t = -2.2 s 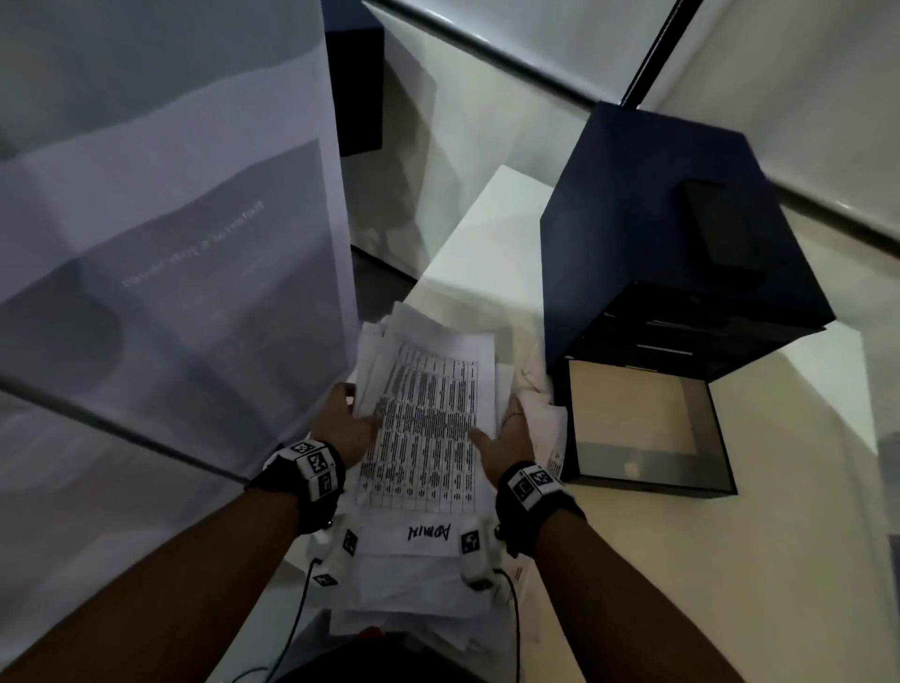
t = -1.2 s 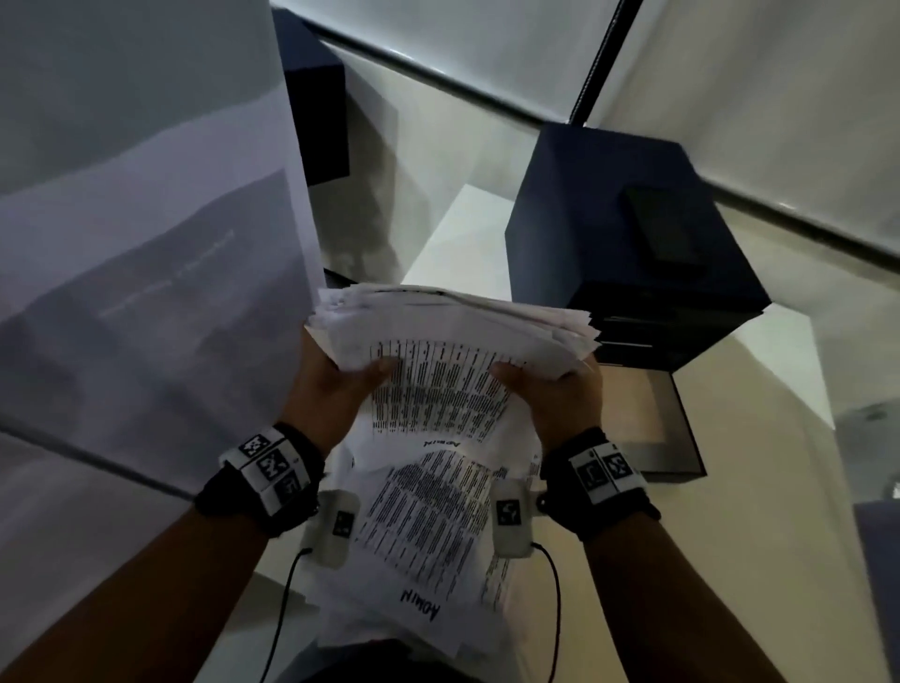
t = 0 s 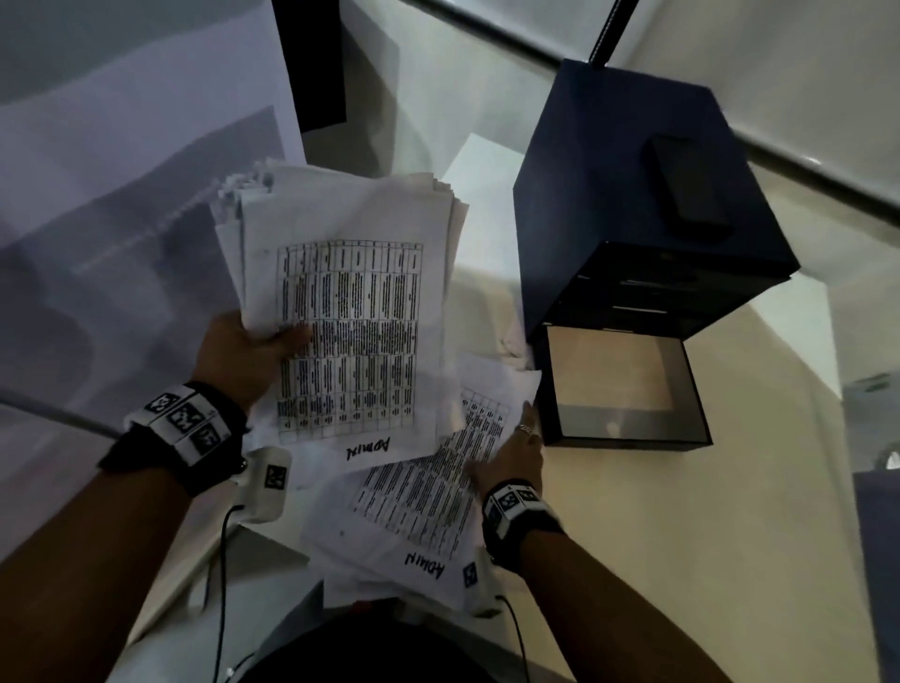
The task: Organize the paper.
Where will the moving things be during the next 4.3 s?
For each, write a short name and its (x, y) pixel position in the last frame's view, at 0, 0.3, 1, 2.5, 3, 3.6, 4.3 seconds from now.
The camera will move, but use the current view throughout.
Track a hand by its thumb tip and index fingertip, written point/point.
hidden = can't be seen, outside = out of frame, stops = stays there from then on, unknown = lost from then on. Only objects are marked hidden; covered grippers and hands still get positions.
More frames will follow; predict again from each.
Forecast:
thick stack of printed papers: (347, 321) (345, 333) (326, 382) (387, 419) (330, 421) (401, 423) (462, 289)
thin bundle of printed sheets (Admin / Task List): (422, 493) (434, 479) (435, 385) (556, 387) (428, 412) hidden hidden
left hand: (312, 325)/(301, 317) (311, 336)/(306, 332) (324, 383)/(320, 390) (330, 399)/(308, 379) (341, 397)/(326, 391) (348, 390)/(335, 375) (375, 304)/(366, 280)
right hand: (468, 465)/(528, 407) (483, 440)/(518, 417) (476, 372)/(516, 340) (646, 341)/(637, 338) (498, 352)/(507, 356) (454, 406)/(475, 385) (520, 326)/(542, 300)

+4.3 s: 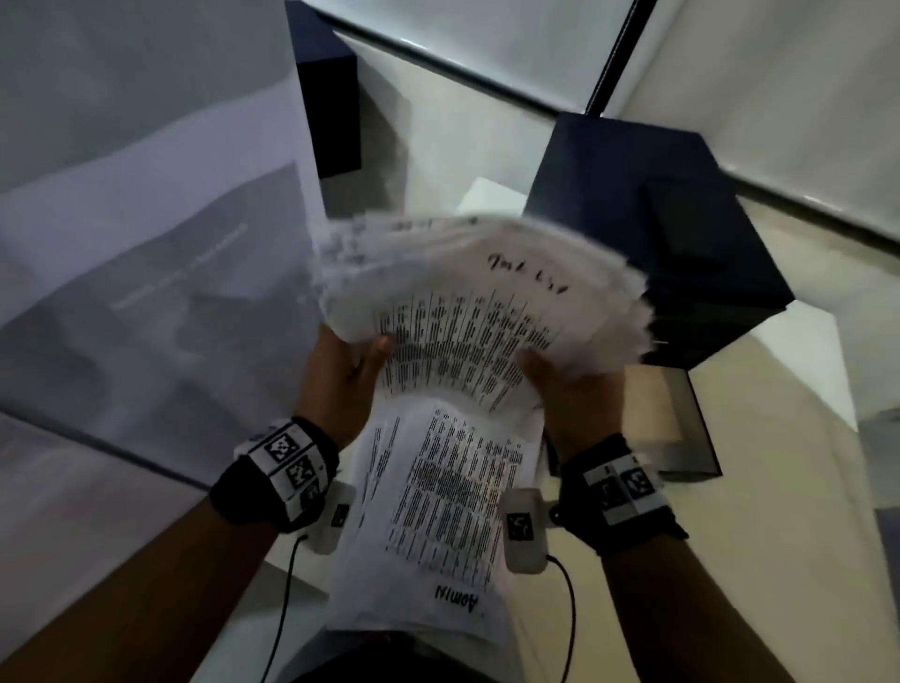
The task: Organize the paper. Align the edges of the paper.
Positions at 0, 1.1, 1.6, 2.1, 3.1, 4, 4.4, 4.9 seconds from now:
thick stack of printed papers: (464, 321) (468, 357) (358, 287) (334, 276) (414, 487) (436, 452) (603, 392) (822, 535)
small pile of printed sheets marked Admin: (439, 510) (439, 510) (427, 506) (415, 504) (568, 325) hidden hidden hidden
left hand: (383, 335)/(375, 313) (417, 362)/(407, 356) (306, 303)/(285, 285) (283, 292)/(266, 283) (405, 439)/(381, 435) (405, 419)/(391, 398) (557, 382)/(541, 339) (759, 503)/(770, 438)
right hand: (519, 356)/(540, 331) (610, 326)/(574, 311) (443, 483)/(521, 438) (442, 481)/(505, 427) (589, 335)/(631, 297) (465, 442)/(508, 411) (666, 419)/(698, 393) (877, 570)/outside

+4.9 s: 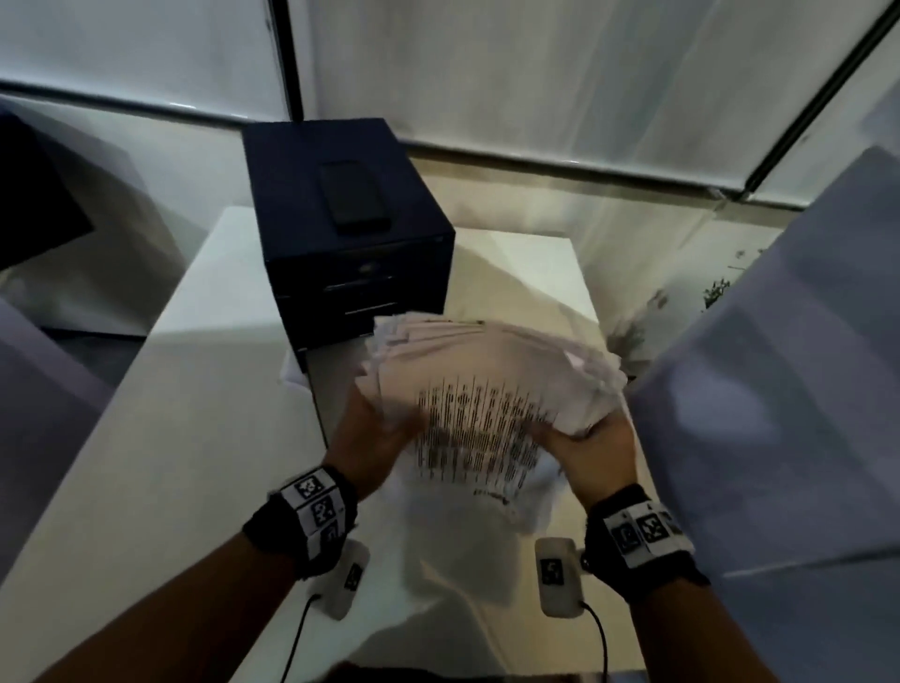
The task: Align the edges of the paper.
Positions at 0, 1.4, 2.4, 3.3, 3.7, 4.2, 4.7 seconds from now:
thick stack of printed papers: (481, 415) (535, 402) (533, 400) (537, 398) (534, 396) (540, 393) (544, 390)
left hand: (427, 410)/(407, 352) (476, 383)/(445, 365) (499, 387)/(488, 356) (499, 394)/(498, 352) (509, 385)/(496, 346) (503, 388)/(496, 350) (503, 398)/(495, 351)
right hand: (530, 425)/(557, 390) (614, 367)/(647, 348) (616, 352)/(620, 352) (637, 345)/(651, 331) (640, 340)/(641, 331) (640, 340)/(674, 316) (661, 332)/(684, 317)

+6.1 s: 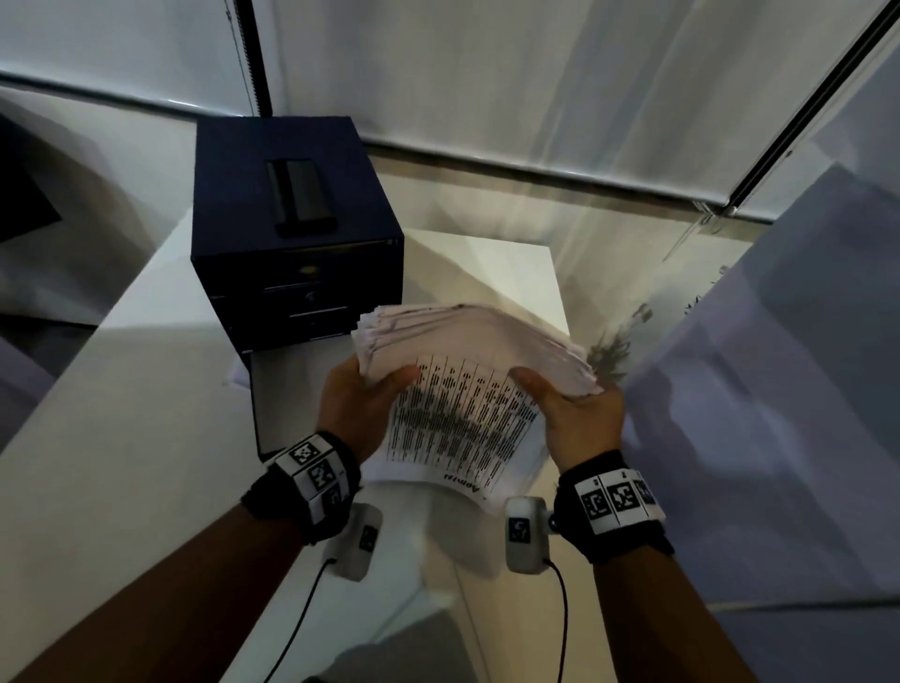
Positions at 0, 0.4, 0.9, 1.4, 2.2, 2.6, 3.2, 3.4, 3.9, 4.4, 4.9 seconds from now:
thick stack of printed papers: (464, 401) (462, 417) (460, 408) (467, 413) (464, 414) (463, 415) (464, 416) (465, 416) (467, 417) (485, 420) (464, 412)
left hand: (415, 369)/(410, 345) (404, 376)/(367, 334) (394, 317)/(363, 291) (407, 316)/(401, 311) (411, 316)/(391, 301) (404, 312)/(390, 290) (412, 311)/(387, 282) (388, 304)/(382, 281) (390, 306)/(398, 304) (427, 378)/(423, 355) (409, 375)/(384, 346)
right hand: (518, 378)/(538, 356) (505, 430)/(535, 393) (510, 422)/(535, 397) (515, 421)/(538, 397) (519, 417)/(538, 396) (520, 421)/(537, 399) (518, 426)/(539, 402) (517, 422)/(539, 400) (520, 421)/(541, 401) (553, 402)/(579, 383) (528, 385)/(560, 375)

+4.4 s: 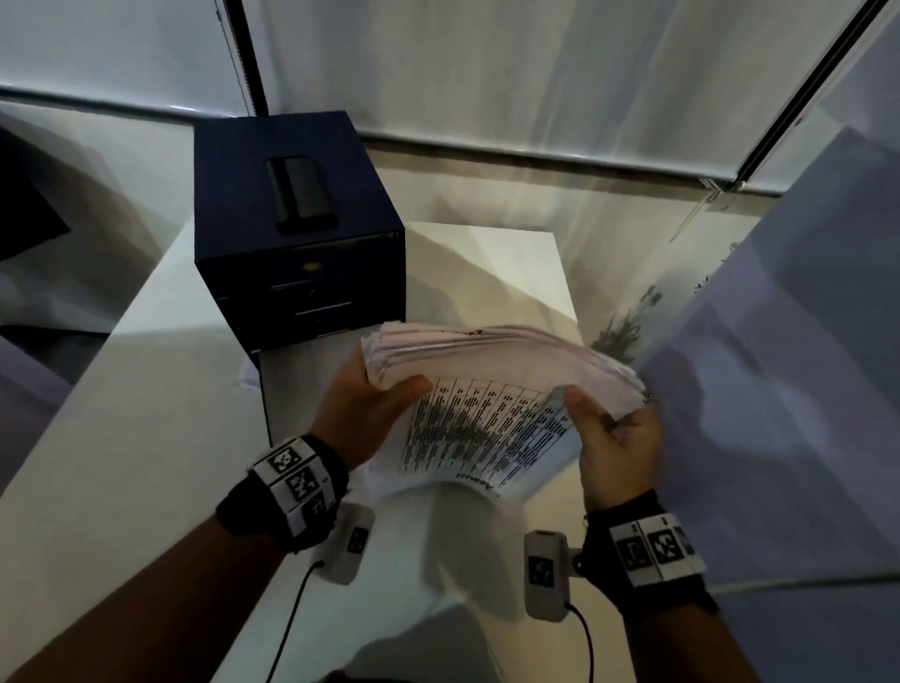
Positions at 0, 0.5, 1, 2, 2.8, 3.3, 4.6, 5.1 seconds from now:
thick stack of printed papers: (492, 408) (471, 401) (466, 405) (459, 392) (465, 389) (466, 390) (475, 404) (475, 403)
left hand: (432, 369)/(428, 346) (415, 367)/(388, 338) (416, 386)/(398, 357) (392, 312)/(390, 312) (381, 295)/(381, 295) (380, 299)/(374, 279) (432, 405)/(427, 356) (427, 405)/(431, 357)
right hand: (560, 388)/(586, 367) (534, 371)/(566, 360) (517, 406)/(549, 377) (561, 349)/(570, 336) (566, 350)/(579, 338) (572, 350)/(584, 337) (610, 343)/(601, 331) (594, 337)/(600, 314)

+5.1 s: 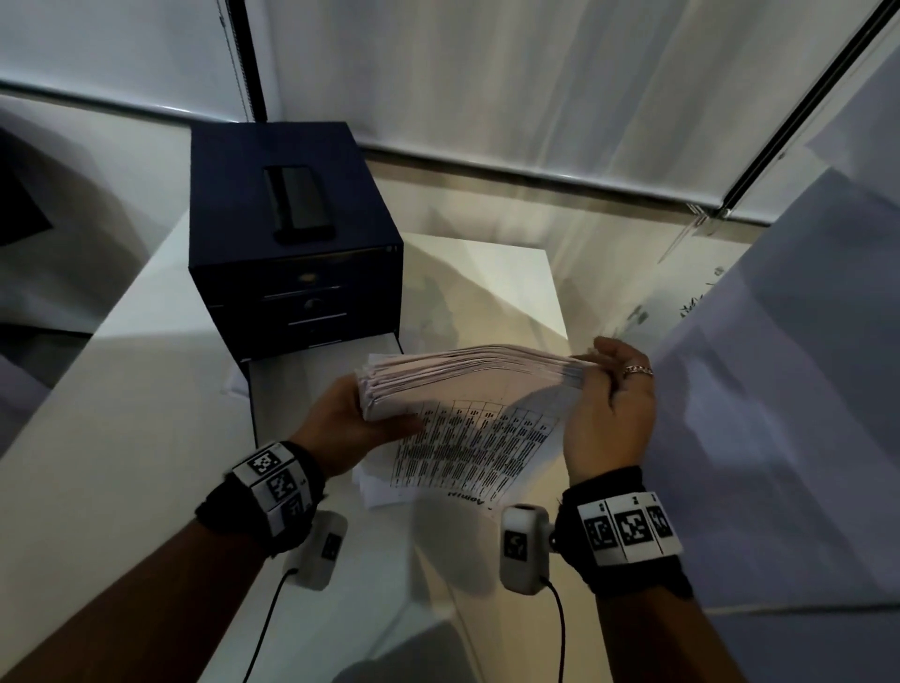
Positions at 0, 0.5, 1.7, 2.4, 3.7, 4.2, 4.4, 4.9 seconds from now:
thick stack of printed papers: (471, 423) (474, 419) (468, 413) (472, 406) (451, 440) (457, 422) (456, 421) (459, 409)
left hand: (422, 423)/(428, 375) (427, 419)/(426, 373) (428, 416)/(409, 376) (422, 417)/(425, 366) (411, 437)/(400, 414) (420, 430)/(414, 384) (420, 428)/(413, 382) (418, 394)/(411, 356)
right hand: (590, 360)/(597, 338) (591, 351)/(582, 349) (558, 379)/(584, 360) (503, 409)/(545, 373) (490, 449)/(534, 417) (470, 474)/(514, 448) (475, 461)/(541, 425) (508, 410)/(532, 382)

